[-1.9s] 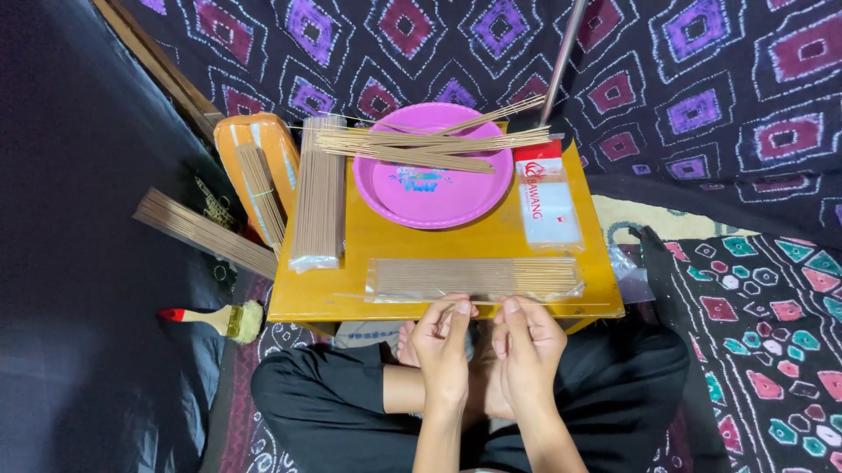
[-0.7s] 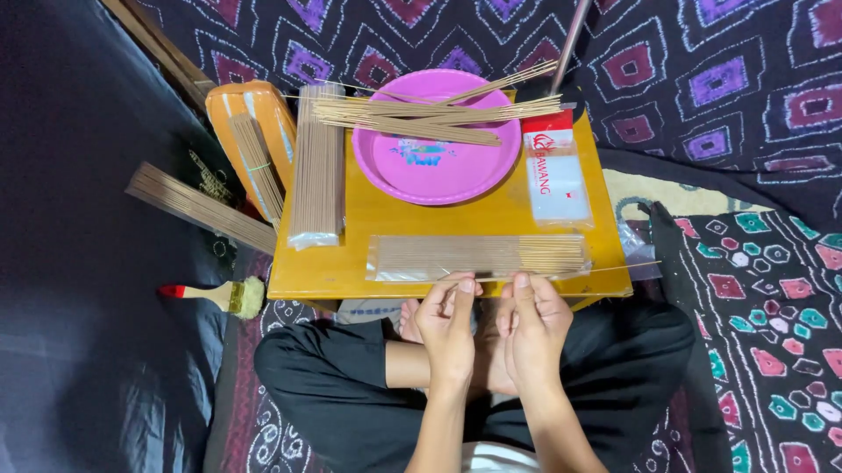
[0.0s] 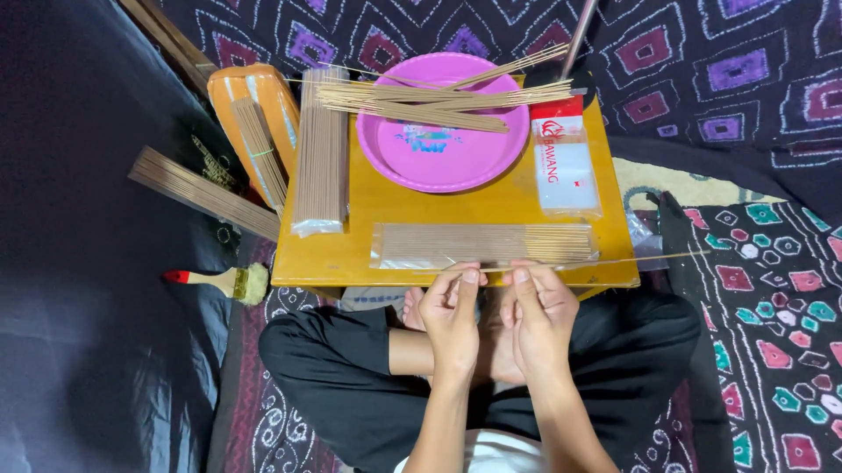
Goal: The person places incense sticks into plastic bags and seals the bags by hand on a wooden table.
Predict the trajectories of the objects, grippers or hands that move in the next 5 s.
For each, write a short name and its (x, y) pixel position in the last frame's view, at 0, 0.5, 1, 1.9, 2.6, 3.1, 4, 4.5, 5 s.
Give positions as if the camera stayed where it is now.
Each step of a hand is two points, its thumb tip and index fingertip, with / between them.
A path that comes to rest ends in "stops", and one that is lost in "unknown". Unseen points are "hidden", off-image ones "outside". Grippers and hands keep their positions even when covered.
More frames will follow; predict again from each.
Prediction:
thin tan incense stick: (568, 264) (595, 269) (595, 269) (655, 274) (727, 261) (678, 260) (672, 274) (666, 275) (649, 279)
left hand: (474, 272)/(479, 264) (471, 272)/(478, 266) (468, 273)/(475, 264) (511, 275)/(523, 264) (499, 276)/(504, 267) (507, 269)/(501, 275) (509, 295)/(502, 284) (513, 291)/(510, 280) (510, 289)/(512, 282)
right hand: (524, 269)/(513, 262) (519, 271)/(512, 262) (532, 269)/(520, 267) (653, 270)/(630, 268) (698, 258)/(683, 264) (649, 259)/(637, 263) (631, 269)/(616, 273) (624, 268)/(608, 276) (618, 270)/(604, 285)

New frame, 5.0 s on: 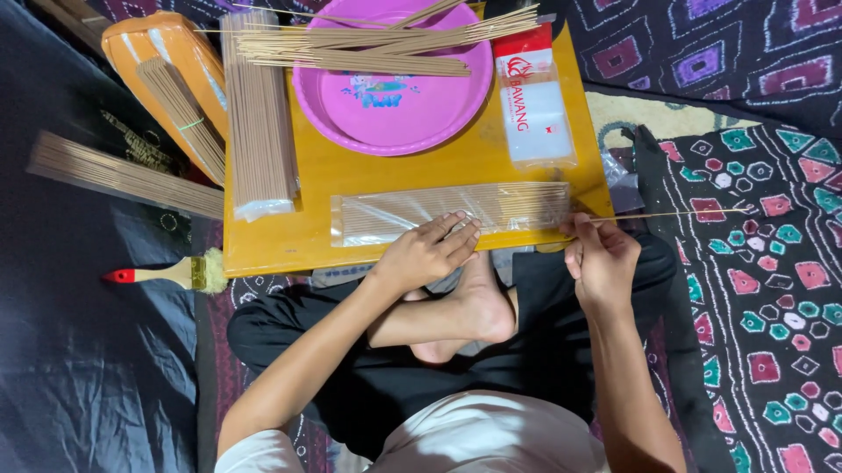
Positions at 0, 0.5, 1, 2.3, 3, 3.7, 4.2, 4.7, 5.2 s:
thin tan incense stick: (616, 218) (594, 218) (561, 221) (517, 225) (488, 226) (470, 226) (464, 225) (457, 225) (453, 225)
right hand: (584, 212)/(571, 229) (618, 211)/(595, 212) (635, 212)/(616, 210) (593, 213)/(573, 216) (585, 212)/(561, 220) (590, 215)/(568, 216) (589, 212)/(568, 206) (583, 216)/(568, 212) (574, 216)/(558, 211)

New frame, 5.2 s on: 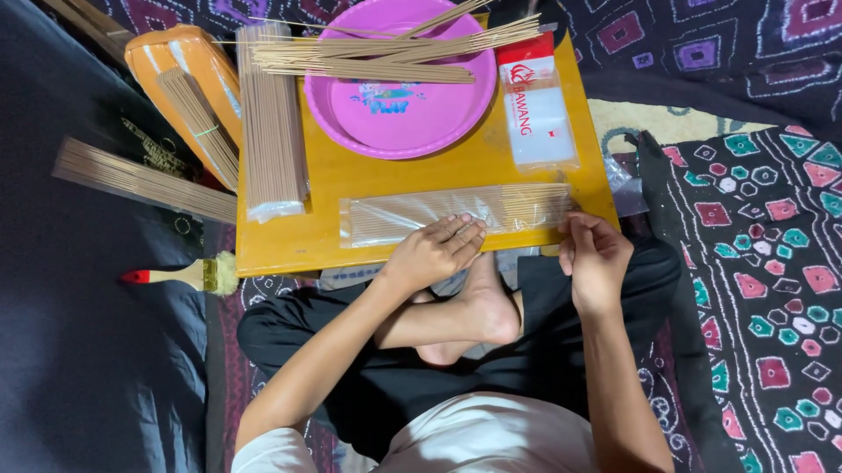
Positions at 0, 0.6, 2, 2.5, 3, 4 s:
left hand: (477, 243)/(477, 236) (476, 242)/(475, 237) (466, 247)/(461, 226) (395, 257)/(366, 234) (415, 227)/(406, 197) (361, 135)/(358, 121)
right hand: (583, 219)/(566, 214) (584, 218)/(571, 211) (505, 217)/(502, 217) (500, 216)/(497, 218) (499, 207)/(498, 199) (475, 117)/(462, 107)

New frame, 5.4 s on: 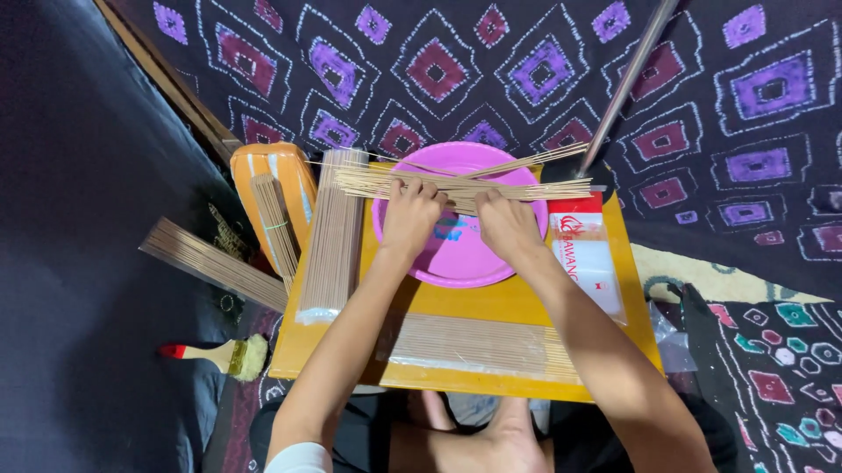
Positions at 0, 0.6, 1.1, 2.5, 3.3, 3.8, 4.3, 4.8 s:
thin tan incense stick: (454, 210) (434, 288) (416, 410) (487, 427) (533, 435) (548, 423) (580, 421) (629, 432)
left hand: (438, 200)/(442, 201) (439, 256)/(445, 251) (440, 433)/(437, 420) (493, 432)/(505, 423) (495, 432)/(504, 421) (490, 423)/(501, 416) stops
right hand: (490, 212)/(487, 209) (524, 311)/(519, 301) (527, 442)/(514, 411) (538, 435)/(530, 417) (538, 435)/(526, 419) (538, 424)/(527, 405) (556, 421)/(539, 412) (547, 422)/(537, 407)

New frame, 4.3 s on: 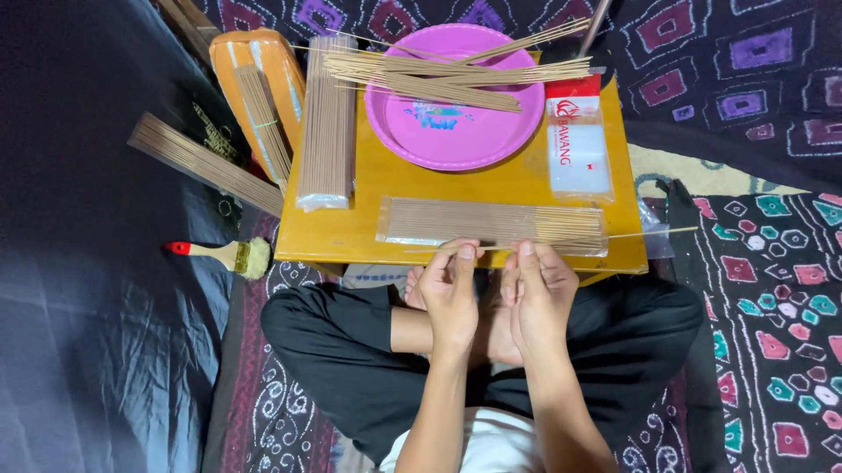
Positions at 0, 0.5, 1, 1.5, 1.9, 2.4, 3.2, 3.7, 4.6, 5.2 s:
thin tan incense stick: (550, 240) (593, 242) (600, 246) (672, 262) (777, 290) (754, 281) (693, 268) (678, 268) (624, 266) (593, 266)
left hand: (470, 245)/(479, 241) (466, 245)/(477, 241) (459, 244)/(469, 239) (530, 259)/(537, 256) (526, 256)/(530, 246) (518, 258)/(519, 253) (521, 256)/(524, 256) stops
right hand: (528, 246)/(514, 243) (520, 246)/(512, 238) (547, 237)/(529, 240) (666, 257)/(641, 261) (774, 281)/(740, 287) (746, 275)/(720, 276) (673, 261)/(655, 261) (650, 263)/(638, 265) (665, 263)/(648, 266) (667, 264)/(645, 263)

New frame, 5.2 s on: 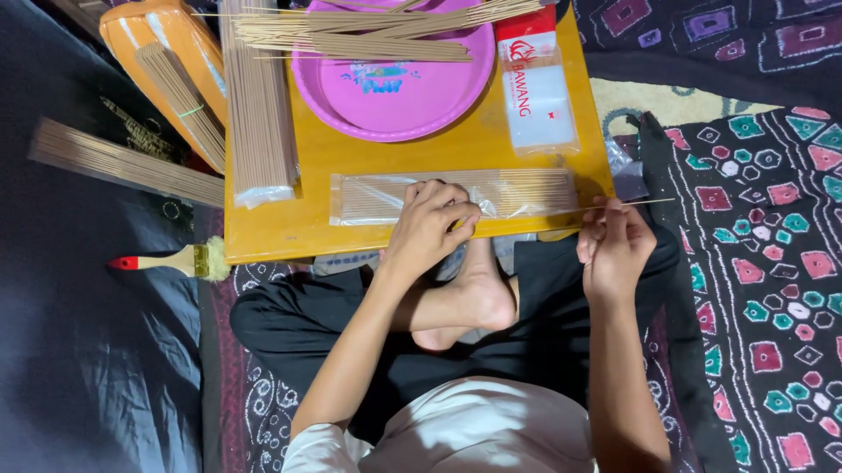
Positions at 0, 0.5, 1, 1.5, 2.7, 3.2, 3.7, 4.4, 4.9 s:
thin tan incense stick: (547, 213) (522, 214) (509, 215) (485, 215) (458, 215) (455, 215) (454, 216) (452, 216) hidden
right hand: (619, 202)/(597, 203) (610, 201)/(590, 204) (615, 204)/(596, 204) (610, 202)/(587, 203) (581, 202)/(565, 203) (580, 207)/(565, 206) (571, 209)/(560, 206) (572, 208)/(567, 205) (547, 197)/(542, 190)

